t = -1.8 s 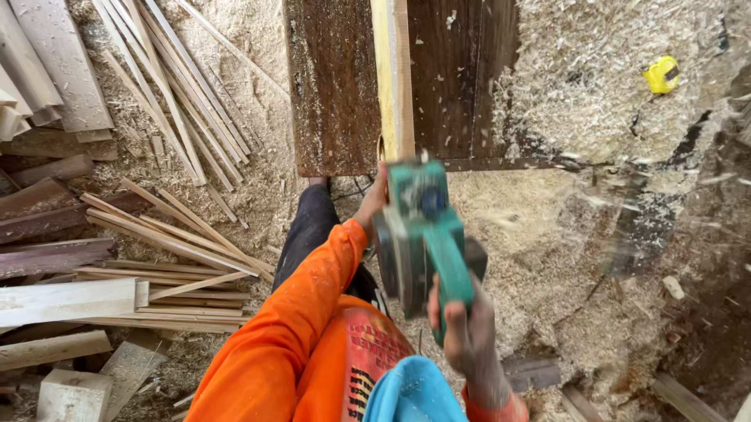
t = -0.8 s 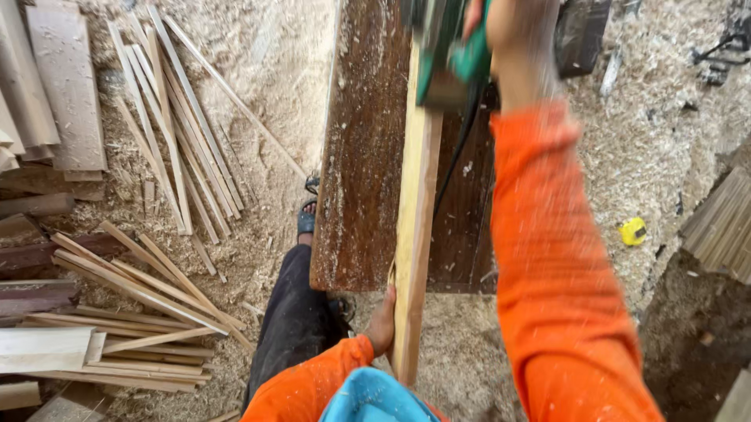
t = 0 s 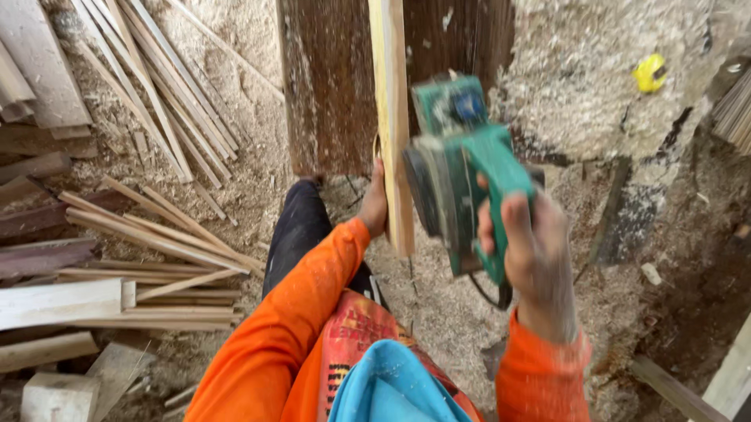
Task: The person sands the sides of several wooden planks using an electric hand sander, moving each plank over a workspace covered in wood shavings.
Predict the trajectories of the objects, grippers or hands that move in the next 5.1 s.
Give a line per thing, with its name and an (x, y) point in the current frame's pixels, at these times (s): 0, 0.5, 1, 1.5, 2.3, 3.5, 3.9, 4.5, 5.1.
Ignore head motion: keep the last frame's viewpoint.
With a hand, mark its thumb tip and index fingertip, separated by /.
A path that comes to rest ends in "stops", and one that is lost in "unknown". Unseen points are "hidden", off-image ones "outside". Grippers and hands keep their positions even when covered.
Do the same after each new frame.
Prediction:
green electric hand planer: (467, 178) (428, 286) (407, 181) outside (470, 102) (574, 113) stops
pale wooden plank with a knot: (391, 94) (392, 92) (394, 58) (399, 89) (367, 32) (365, 39) (378, 77) (439, 88) (440, 49)
left hand: (376, 162)/(407, 176) (375, 162)/(404, 168) (403, 199)/(415, 192) (376, 192)/(402, 198) (352, 179)/(379, 198) (364, 182)/(373, 196) (373, 202)/(351, 212) (423, 126)/(406, 78) (431, 65)/(411, 15)
right hand: (514, 202)/(479, 187) (449, 356)/(434, 322) (436, 221)/(420, 201) outside (540, 104)/(485, 122) (583, 172)/(590, 166) (410, 250)/(402, 241) (424, 262)/(414, 248) (431, 214)/(413, 209)

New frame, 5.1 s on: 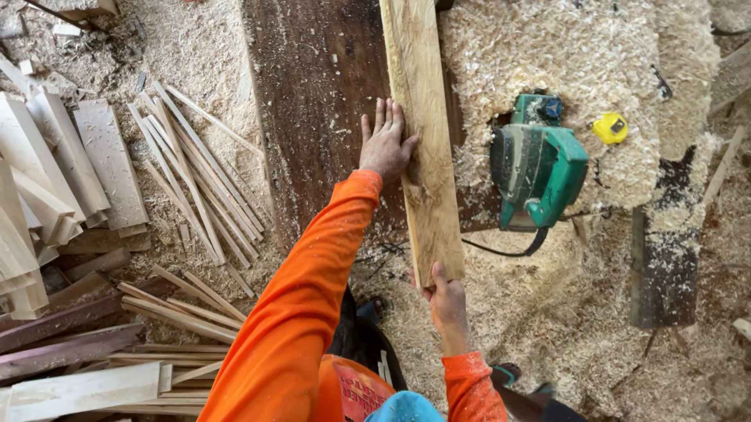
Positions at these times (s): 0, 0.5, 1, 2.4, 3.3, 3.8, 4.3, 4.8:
pale wooden plank with a knot: (420, 123) (424, 92) (410, 71) outside outside outside outside (340, 85)
left hand: (415, 136)/(392, 102) (417, 92)/(391, 62) (419, 139)/(388, 101) (352, 111)/(328, 82) (344, 102)/(324, 80) (343, 100)/(322, 74) (336, 93)/(323, 68) (365, 234)/(312, 197)
right hand: (438, 264)/(424, 261) (440, 226)/(423, 251) (427, 207)/(415, 231) (434, 63)/(423, 87) outside outside (328, 15)/outside (480, 197)/(511, 187)

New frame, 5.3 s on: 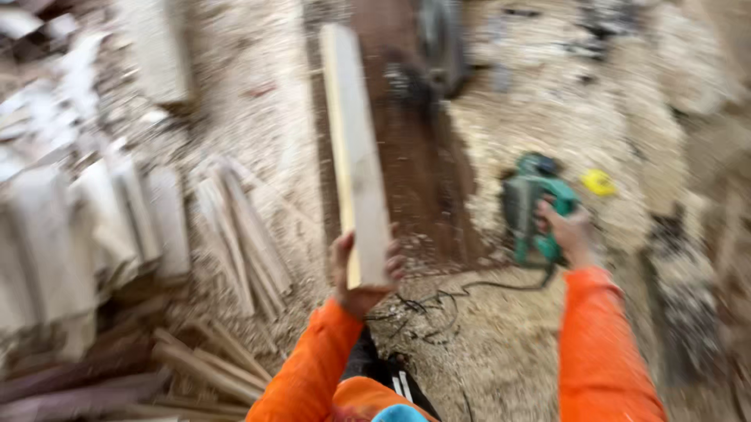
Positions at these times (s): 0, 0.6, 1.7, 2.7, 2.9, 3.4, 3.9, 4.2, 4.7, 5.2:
green electric hand planer: (537, 211) (497, 290) (395, 280) (341, 66) (346, 102) (459, 296) (494, 186) (506, 190) stops
pale wooden plank with a knot: (357, 158) (364, 199) (377, 212) (381, 192) (376, 196) (351, 171) (365, 167) (373, 177) (423, 205) (422, 198)
left hand: (345, 238)/(389, 233) (371, 273)/(401, 280) (393, 309)/(409, 309) (395, 312)/(418, 316) (385, 304)/(410, 311) (366, 283)/(382, 292) (362, 255)/(353, 251) (383, 226)/(358, 196) (427, 248)/(410, 220) (426, 226)/(407, 199)
right hand: (536, 209)/(546, 208) (542, 293)/(517, 283) (410, 288)/(405, 292) (339, 20)/(346, 46) (344, 63)/(348, 92) (477, 268)/(469, 290) (504, 170)/(517, 173) (388, 310)/(421, 277) (438, 346)/(461, 313) (434, 317)/(458, 285)

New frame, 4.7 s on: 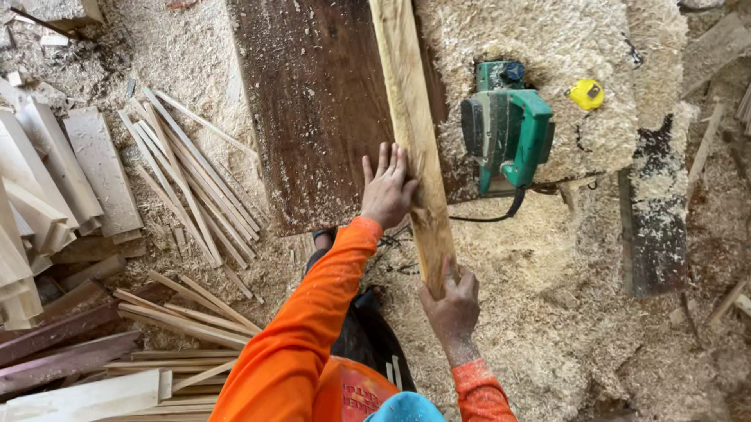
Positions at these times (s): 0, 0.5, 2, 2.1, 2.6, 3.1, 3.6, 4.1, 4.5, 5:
pale wooden plank with a knot: (413, 129) (413, 119) (400, 1) outside outside outside outside outside outside outside
left hand: (415, 181)/(397, 148) (416, 154)/(395, 120) (398, 96)/(383, 67) (396, 103)/(387, 74) (399, 88)/(394, 62) (395, 53)/(395, 34) (396, 18)/(391, 6) outside outside outside
right hand: (422, 287)/(449, 254) (420, 258)/(448, 225) (399, 106)/(432, 72) (399, 92)/(431, 59) (399, 25)/outside (393, 146)/(425, 119) (390, 163)/(419, 132) (393, 159)/(423, 130) (395, 150)/(426, 118) (392, 142)/(421, 107)

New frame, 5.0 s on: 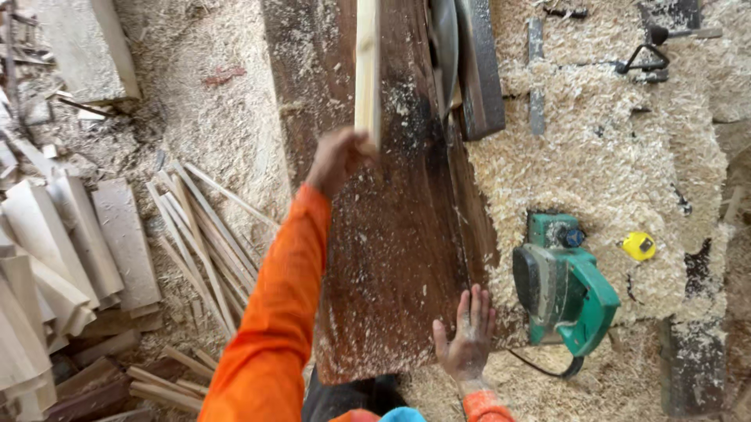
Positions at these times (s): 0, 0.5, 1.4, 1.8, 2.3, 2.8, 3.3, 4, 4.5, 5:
green electric hand planer: (563, 285) (554, 295) outside outside (392, 390) (365, 213) (362, 227) (551, 402) (582, 331) (582, 331)
pale wooden plank with a knot: (367, 59) (372, 230) (395, 332) (395, 317) (388, 291) (405, 279) (399, 277) (379, 265) (400, 294) (475, 330)
left hand: (361, 130)/(371, 132) (393, 359)/(396, 349) (402, 417)/(421, 406) outside/(424, 420) outside/(423, 419) outside (408, 415)/(424, 420) (395, 415)/(404, 410) (403, 341)/(378, 309) (476, 376)/(457, 338)
right hand: (438, 321)/(469, 291) (566, 301)/(601, 300) outside outside outside/(404, 398) (387, 184)/(379, 194) (389, 217)/(378, 221) outside/(569, 401) outside/(564, 403) outside

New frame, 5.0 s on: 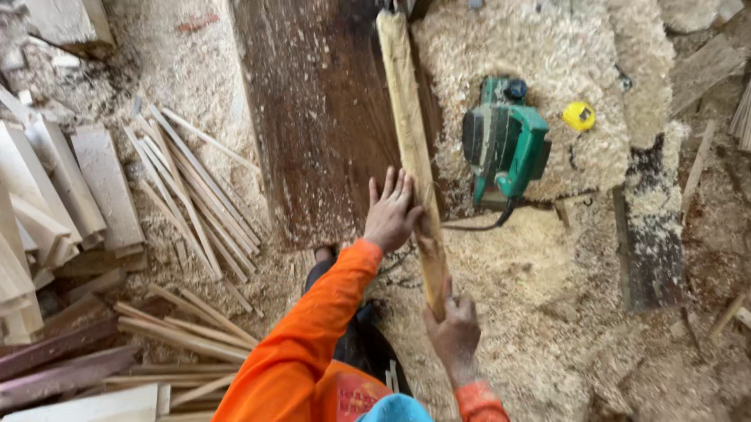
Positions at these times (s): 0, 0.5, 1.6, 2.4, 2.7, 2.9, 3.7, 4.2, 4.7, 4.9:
pale wooden plank with a knot: (414, 158) (413, 149) (396, 66) (405, 6) outside outside (564, 364) (456, 236) (445, 155) (448, 148)
left hand: (418, 206)/(400, 173) (422, 182)/(400, 151) (404, 79)/(385, 54) (422, 56)/(398, 37) (394, 121)/(371, 99) (381, 196)/(358, 166) (574, 383)/(605, 369) (459, 194)/(453, 196) (450, 191)/(427, 154) (448, 173)/(426, 139)
right hand: (423, 305)/(447, 271) (424, 279)/(449, 247) (404, 171)/(429, 138) (407, 93)/(432, 69) (403, 69)/(427, 35) (404, 85)/(429, 50) outside/(558, 397) (477, 392)/(512, 362) (456, 301)/(485, 276) (456, 284)/(480, 261)

